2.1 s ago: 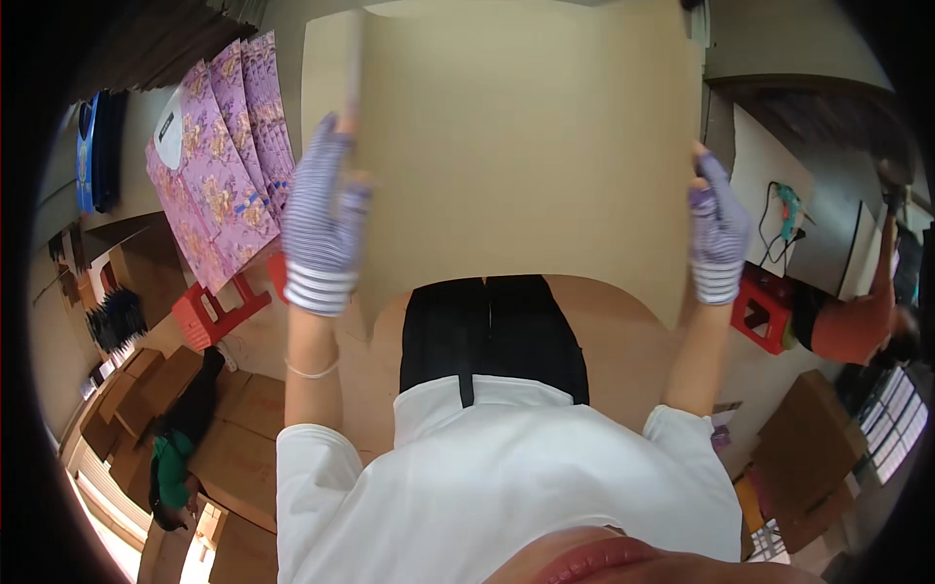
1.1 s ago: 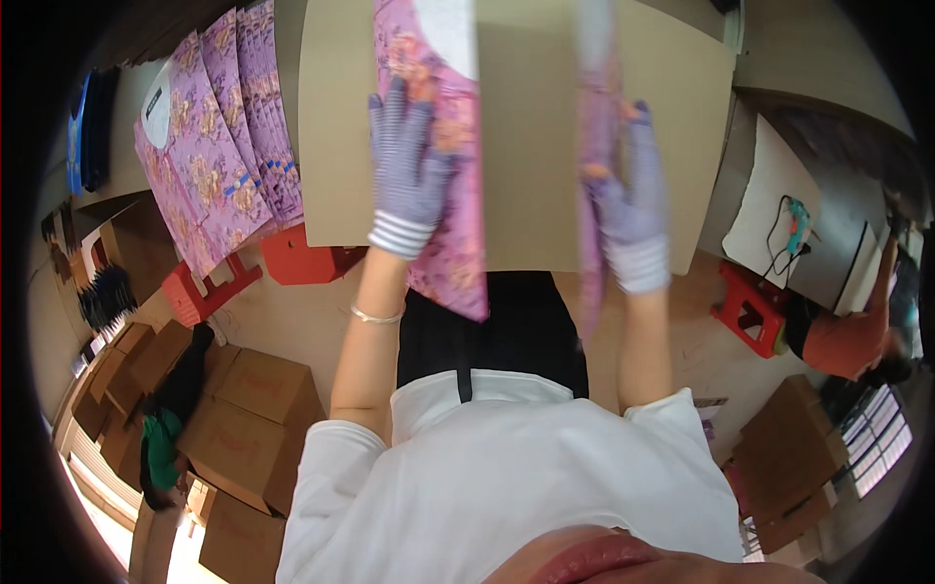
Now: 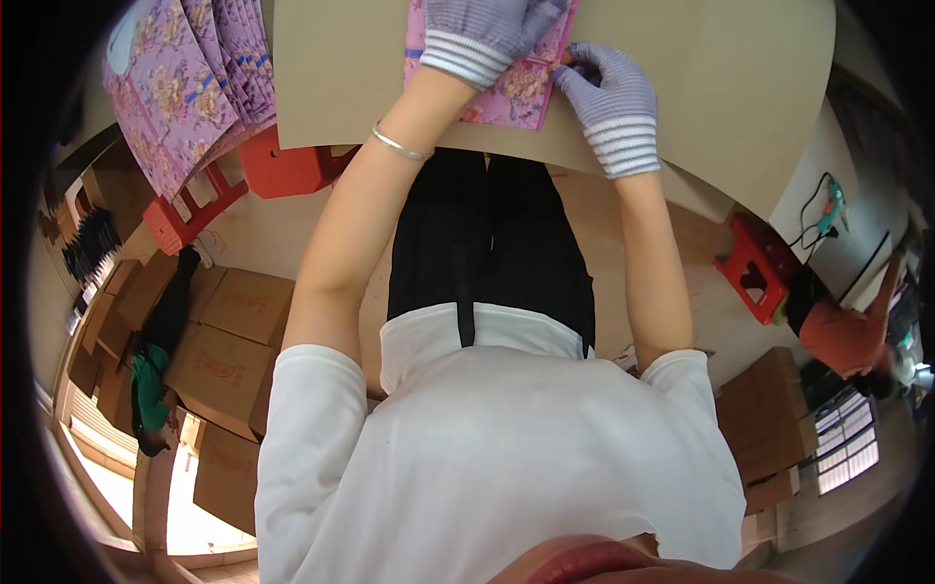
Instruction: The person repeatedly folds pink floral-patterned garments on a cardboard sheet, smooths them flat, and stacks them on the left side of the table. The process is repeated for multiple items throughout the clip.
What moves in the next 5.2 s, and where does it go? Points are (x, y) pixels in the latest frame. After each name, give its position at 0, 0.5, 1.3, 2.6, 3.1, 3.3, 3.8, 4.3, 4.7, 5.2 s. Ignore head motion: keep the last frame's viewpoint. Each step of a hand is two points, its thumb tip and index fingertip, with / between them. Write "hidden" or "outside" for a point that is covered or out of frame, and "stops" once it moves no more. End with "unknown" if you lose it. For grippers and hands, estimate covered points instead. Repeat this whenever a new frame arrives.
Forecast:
pink floral paper garment with tan backing: (548, 58) (544, 55) (543, 51) (525, 2) (541, 18) (539, 33) (546, 26) outside outside outside
left hand: (548, 10)/outside (507, 111)/(511, 42) (508, 99)/(504, 34) unknown
right hand: (550, 73)/(564, 60) (550, 61)/(567, 52) (545, 86)/(582, 45) (545, 125)/(581, 81) (658, 97)/(678, 69) (826, 150)/(829, 136) (661, 4)/outside outside outside outside

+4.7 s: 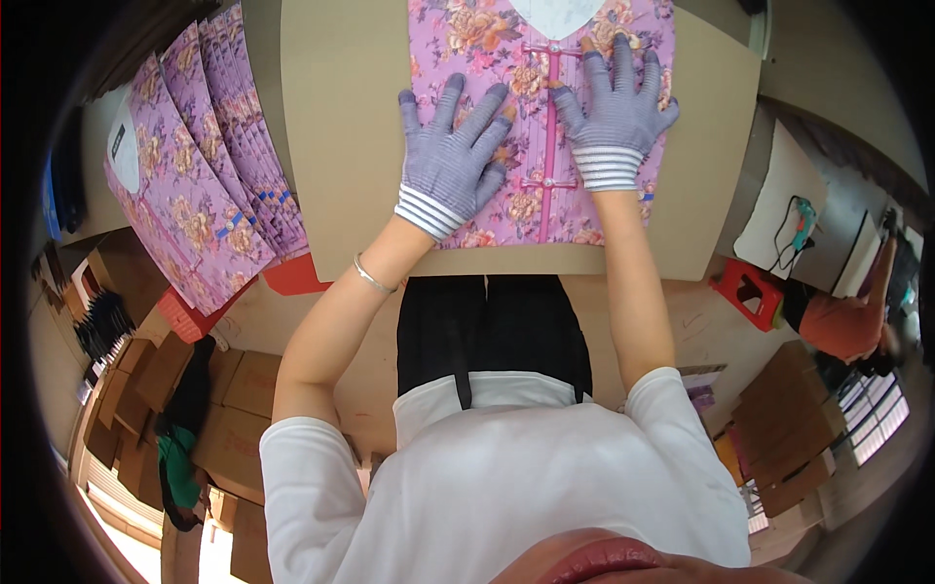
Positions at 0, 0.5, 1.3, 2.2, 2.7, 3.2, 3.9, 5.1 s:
pink floral paper garment with tan backing: (541, 102) (548, 91) (556, 106) (574, 129) (567, 179) (576, 171) (574, 171) (199, 188)
left hand: (494, 159)/(507, 109) (530, 101)/(536, 57) (514, 106)/(538, 70) (503, 102)/(536, 68) (510, 191)/(540, 161) (526, 194)/(557, 156) (544, 82)/(578, 36) (189, 284)/(175, 280)
right hand: (560, 84)/(591, 50) (556, 90)/(585, 49) (560, 147)/(574, 98) (560, 269)/(561, 240) (647, 142)/(630, 148) (628, 107)/(625, 75) (600, 87)/(599, 49) (403, 233)/(384, 205)

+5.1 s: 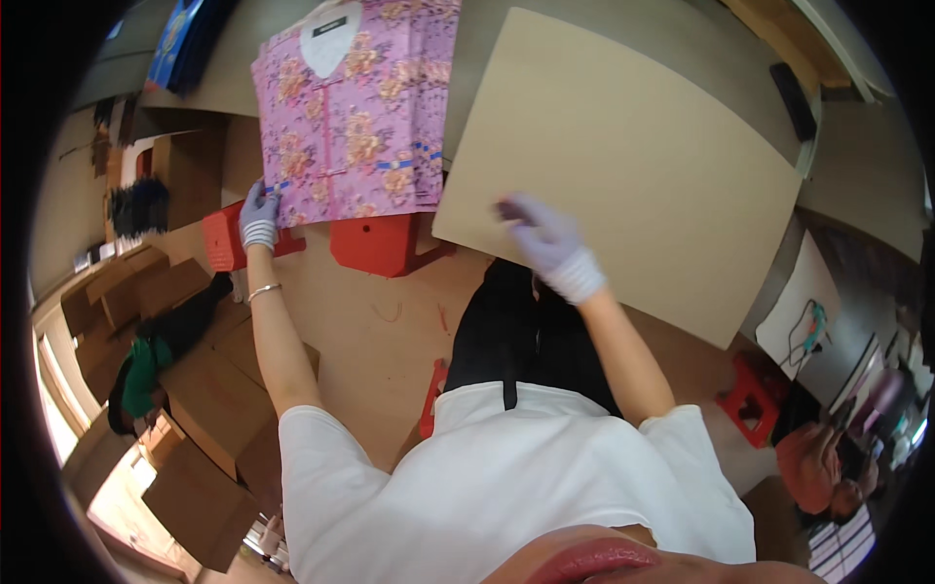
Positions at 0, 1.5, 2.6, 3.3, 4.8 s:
pink floral paper garment with tan backing: (333, 117) (349, 97) stops
pink floral paper garment with tan backing: (621, 168) (699, 233) (647, 196) (654, 219) (624, 230)
left hand: (277, 191)/(262, 181) (458, 120)/(455, 107) (624, 204)/(623, 152) (606, 111)/(596, 60) (615, 242)/(633, 204)
right hand: (531, 222)/(523, 196) (784, 308)/(790, 306) (683, 219)/(709, 198) (785, 263)/(804, 245) (634, 236)/(645, 233)

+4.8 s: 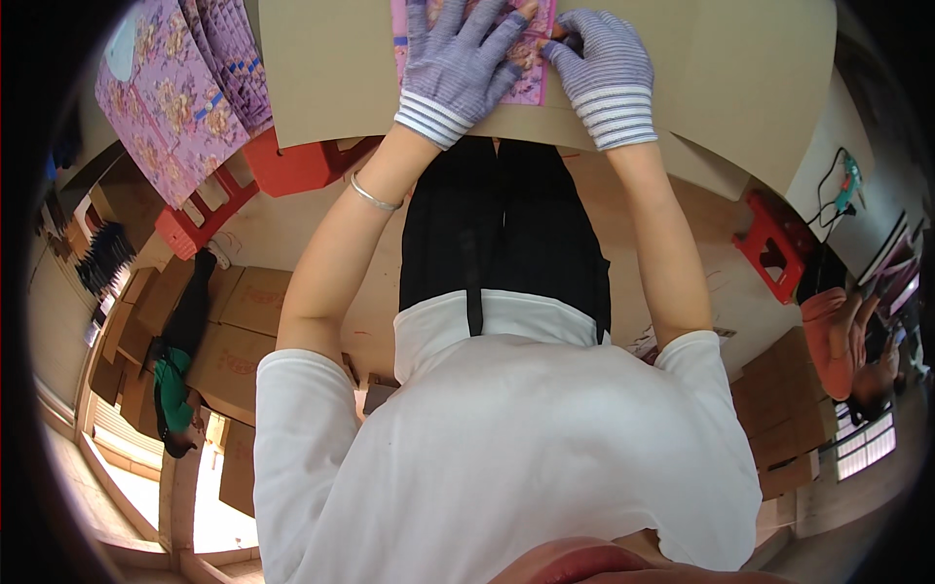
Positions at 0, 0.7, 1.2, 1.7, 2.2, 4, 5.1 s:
pink floral paper garment with tan backing: (533, 44) outside outside outside outside outside outside
left hand: (520, 63)/(526, 4) (496, 37)/outside unknown
right hand: (550, 48)/(566, 39) (547, 95)/(573, 51) (550, 98)/(579, 53) (784, 98)/(806, 92) outside outside (596, 6)/outside

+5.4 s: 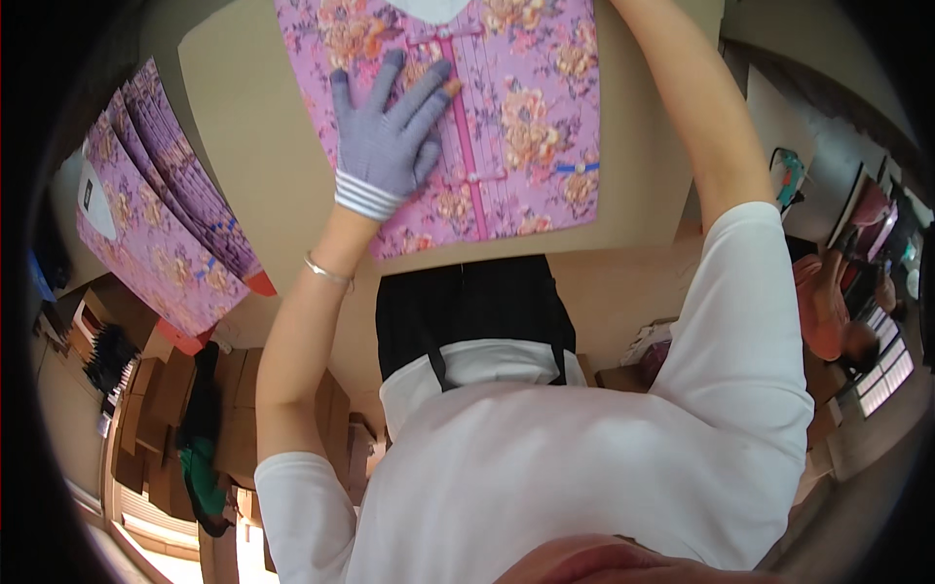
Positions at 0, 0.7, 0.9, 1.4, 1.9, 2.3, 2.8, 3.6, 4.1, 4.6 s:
pink floral paper garment with tan backing: (460, 95) (493, 162) (489, 152) (472, 123) (481, 146) (472, 173) (485, 206) (357, 218) (281, 211) (154, 263)
left hand: (424, 130)/(454, 85) (437, 183)/(474, 148) (438, 187)/(472, 153) (416, 38)/outside outside (440, 299)/(449, 259) (400, 270)/(386, 250) (342, 240)/(343, 231) (310, 278)/(293, 264) (213, 284)/(198, 264)
right hand: outside (510, 259)/(505, 214) (524, 133)/(515, 79) (559, 11)/outside outside (504, 279)/(478, 255) (569, 240)/(559, 222) (573, 314)/(555, 295) (567, 274)/(554, 258) (622, 141)/(638, 109)

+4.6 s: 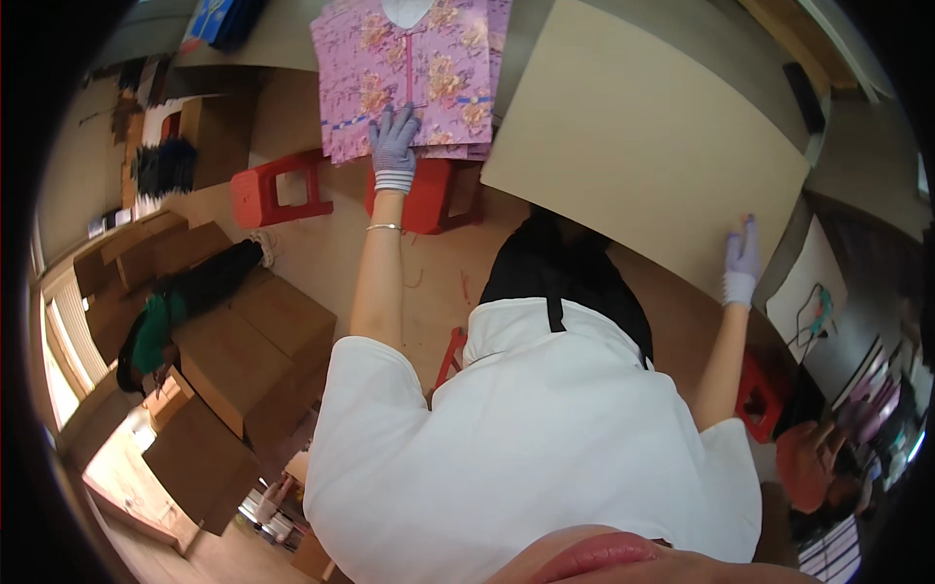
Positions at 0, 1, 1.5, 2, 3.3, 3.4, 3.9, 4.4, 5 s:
pink floral paper garment with tan backing: (643, 146) (698, 180) (682, 184) (667, 178) (665, 185) (667, 189) (649, 193) stops
left hand: (401, 142)/(413, 117) (528, 66)/(511, 58) (665, 155)/(666, 121) (606, 116)/(604, 83) (649, 91)/(653, 58) (673, 120)/(680, 83) (660, 162)/(662, 125) (632, 213)/(625, 164) (631, 212)/(636, 163)
right hand: (733, 234)/(747, 219) (819, 320)/(826, 311) (734, 215)/(749, 198) (762, 223)/(775, 206) (803, 231)/(815, 221) (791, 224)/(800, 213) (652, 206)/(662, 196) (654, 211)/(663, 205) (655, 211)/(665, 203)

